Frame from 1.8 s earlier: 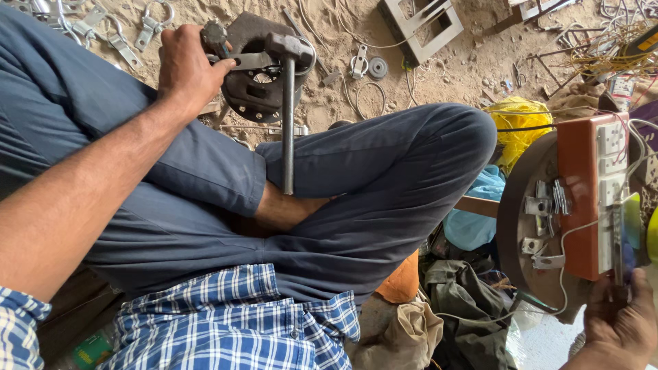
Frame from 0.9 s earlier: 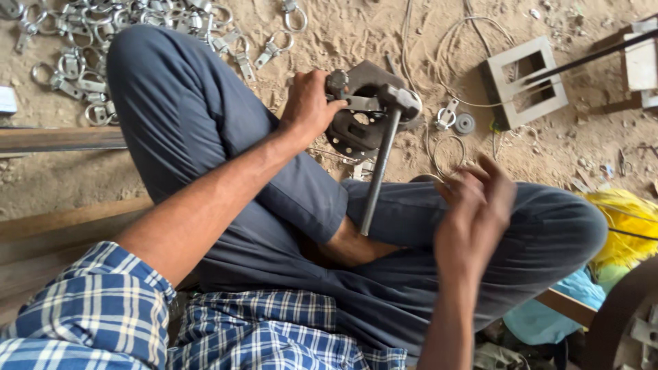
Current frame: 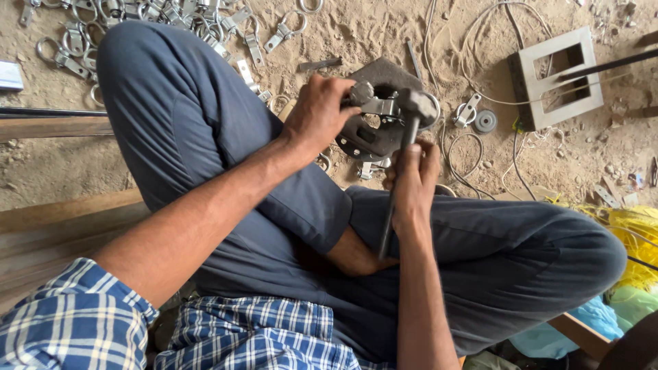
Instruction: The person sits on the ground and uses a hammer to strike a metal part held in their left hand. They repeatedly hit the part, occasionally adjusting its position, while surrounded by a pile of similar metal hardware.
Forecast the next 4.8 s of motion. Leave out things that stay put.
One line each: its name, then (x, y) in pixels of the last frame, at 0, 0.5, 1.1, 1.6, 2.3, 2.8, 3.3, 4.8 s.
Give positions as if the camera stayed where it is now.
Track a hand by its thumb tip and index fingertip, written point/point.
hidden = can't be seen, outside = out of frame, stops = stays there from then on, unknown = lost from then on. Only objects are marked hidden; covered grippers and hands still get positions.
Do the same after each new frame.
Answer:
steel-handled hammer: (408, 142) (594, 196) (499, 121) (489, 110) (453, 131) (456, 133) (461, 133) (446, 142)
mushroom-headed steel punch: (359, 96) (362, 105) (352, 108) (319, 34) (334, 66) (321, 72) (339, 30) (347, 61)
metal strap hanger with ring: (389, 107) (390, 113) (379, 115) (388, 109) (377, 128) (377, 127) (378, 120) (383, 122)
left hand: (359, 113)/(350, 89) (360, 118)/(354, 99) (356, 119)/(348, 104) (330, 42)/(336, 57) (336, 71)/(334, 96) (322, 76)/(321, 92) (343, 42)/(343, 58) (353, 76)/(359, 61)
right hand: (407, 144)/(407, 143) (490, 177)/(448, 198) (475, 139)/(456, 148) (457, 98)/(466, 109) (427, 127)/(437, 129) (426, 128)/(438, 135) (426, 135)/(444, 139) (414, 144)/(432, 141)

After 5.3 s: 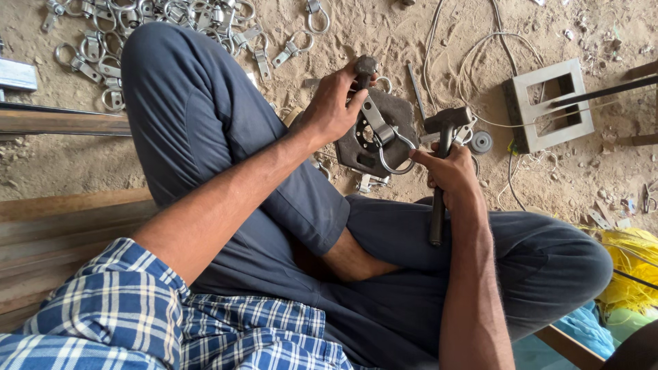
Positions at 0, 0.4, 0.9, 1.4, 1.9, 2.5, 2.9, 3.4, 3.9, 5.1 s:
steel-handled hammer: (443, 154) (447, 152) (473, 109) (419, 127) (448, 161) (442, 163) (432, 145) (394, 123) (437, 177) (416, 176)
mushroom-headed steel punch: (363, 77) (366, 84) (370, 91) (370, 96) (355, 77) (369, 85) (368, 96) (360, 88) (355, 77) (370, 76)
left hand: (368, 91)/(372, 78) (373, 97)/(371, 87) (374, 102)/(371, 89) (377, 104)/(374, 90) (370, 89)/(365, 80) (376, 97)/(373, 85) (379, 104)/(375, 93) (369, 105)/(368, 86) (366, 87)/(367, 80) (377, 93)/(369, 90)
right hand: (413, 155)/(430, 152) (437, 136)/(434, 151) (457, 122)/(442, 152) (413, 126)/(412, 142) (461, 150)/(437, 160) (454, 149)/(430, 161) (428, 147)/(419, 163) (388, 127)/(390, 140) (452, 166)/(426, 174) (429, 162)/(405, 179)

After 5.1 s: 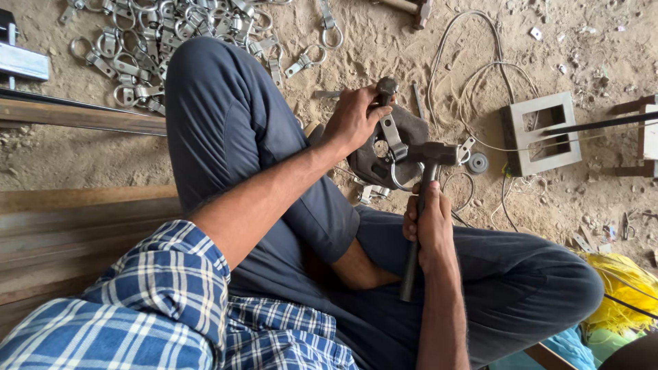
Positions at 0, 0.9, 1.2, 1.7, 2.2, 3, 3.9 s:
steel-handled hammer: (425, 193) (603, 179) (397, 151) (453, 205) (446, 202) (559, 159) (461, 202)
mushroom-headed steel punch: (383, 95) (395, 106) (370, 121) (368, 90) (382, 95) (393, 109) (376, 93)
metal strap hanger with ring: (397, 148) (394, 151) (381, 158) (394, 150) stops
left hand: (389, 111)/(381, 107) (394, 119)/(391, 113) (393, 115)/(388, 102) (383, 97)/(380, 85) (390, 107)/(390, 98) (397, 120)/(391, 117) (389, 101)/(388, 93)
right hand: (437, 181)/(414, 195) (511, 191)/(498, 194) (403, 152)/(422, 139) (468, 197)/(439, 202) (463, 194)/(433, 199) (534, 197)/(512, 194) (479, 194)/(450, 199)

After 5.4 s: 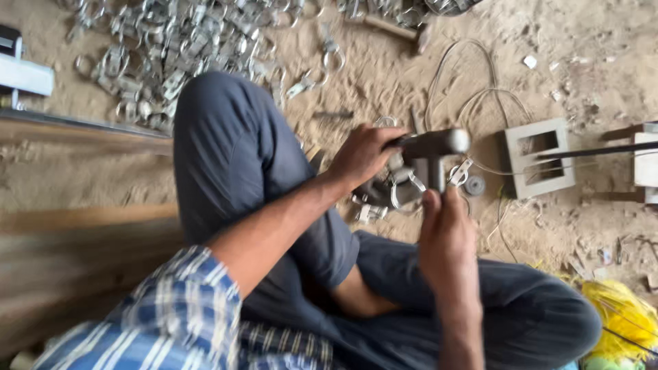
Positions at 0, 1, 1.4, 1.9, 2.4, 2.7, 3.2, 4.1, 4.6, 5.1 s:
steel-handled hammer: (436, 183) (457, 218) (455, 206) (445, 205) stops
mushroom-headed steel punch: (394, 142) (368, 93) (351, 105) (354, 106) (352, 107) (352, 106) (351, 106) (345, 97) (381, 104) (395, 110)
left hand: (405, 143)/(408, 126) (379, 99)/(379, 99) (363, 107)/(356, 117) (363, 108)/(358, 121) (360, 111)/(354, 123) (359, 110)/(356, 122) (359, 110)/(355, 122) (356, 101)/(352, 109) (400, 114)/(395, 111) (409, 120)/(401, 116)
right hand: (433, 187)/(446, 183) (465, 208)/(449, 216) (434, 208)/(450, 190) (425, 214)/(433, 202) (429, 206)/(435, 200) (427, 206)/(433, 199) (427, 210)/(433, 200) (425, 211)/(432, 200) (427, 211)/(432, 197) (425, 208)/(430, 193)

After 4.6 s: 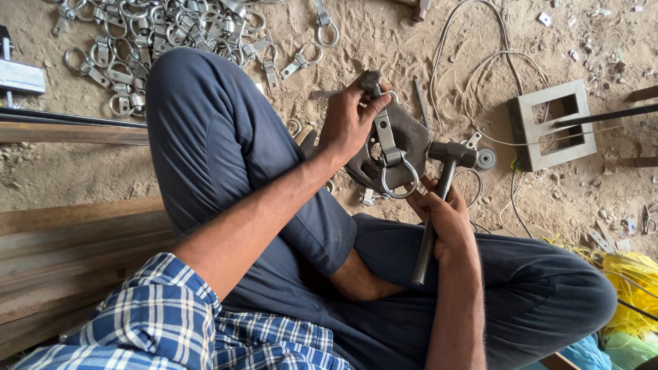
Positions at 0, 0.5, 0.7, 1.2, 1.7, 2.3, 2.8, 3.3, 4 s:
steel-handled hammer: (442, 191) (441, 189) (439, 188) (441, 186) (440, 187) (453, 183) (588, 156) (454, 203) (462, 211)
mushroom-headed steel punch: (368, 89) (383, 95) (387, 96) (388, 95) (388, 93) (398, 114) (396, 114) (377, 91) (365, 87)
left hand: (388, 98)/(384, 95) (398, 104)/(390, 100) (399, 107)/(394, 97) (399, 106)/(392, 102) (399, 104)/(393, 96) (402, 124)/(398, 103) (401, 126)/(393, 111) (391, 95)/(382, 107) (383, 94)/(379, 95)
right hand: (423, 198)/(428, 183) (421, 196)/(426, 179) (421, 196)/(426, 181) (421, 191)/(426, 179) (421, 195)/(425, 177) (435, 176)/(436, 188) (432, 160)/(437, 168) (469, 193)/(444, 202) (480, 196)/(465, 202)

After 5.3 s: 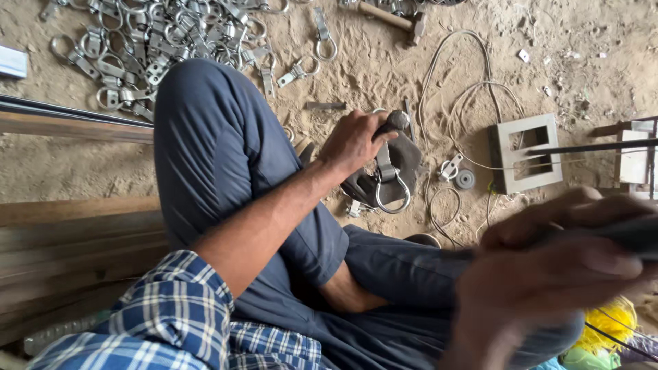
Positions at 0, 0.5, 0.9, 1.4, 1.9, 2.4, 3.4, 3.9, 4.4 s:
steel-handled hammer: (622, 236) (424, 204) (426, 221) (424, 218) (418, 212) (415, 164) (441, 219) (435, 211) (426, 213)
mushroom-headed steel punch: (392, 123) (371, 109) (373, 107) (374, 110) (391, 131) (382, 131) (384, 112) (388, 120) (389, 120)
left hand: (396, 134)/(385, 129) (383, 115)/(376, 120) (387, 118)/(383, 115) (386, 122)/(380, 123) (394, 140)/(386, 127) (394, 148)/(388, 136) (397, 123)/(390, 120) (402, 129)/(396, 119) (394, 134)/(386, 125)
right hand: (483, 216)/(479, 222) (437, 202)/(412, 213) (440, 213)/(418, 219) (437, 207)/(415, 213) (425, 206)/(404, 220) (423, 205)/(424, 194) (456, 210)/(433, 212) (458, 207)/(428, 211) (430, 202)/(411, 214)

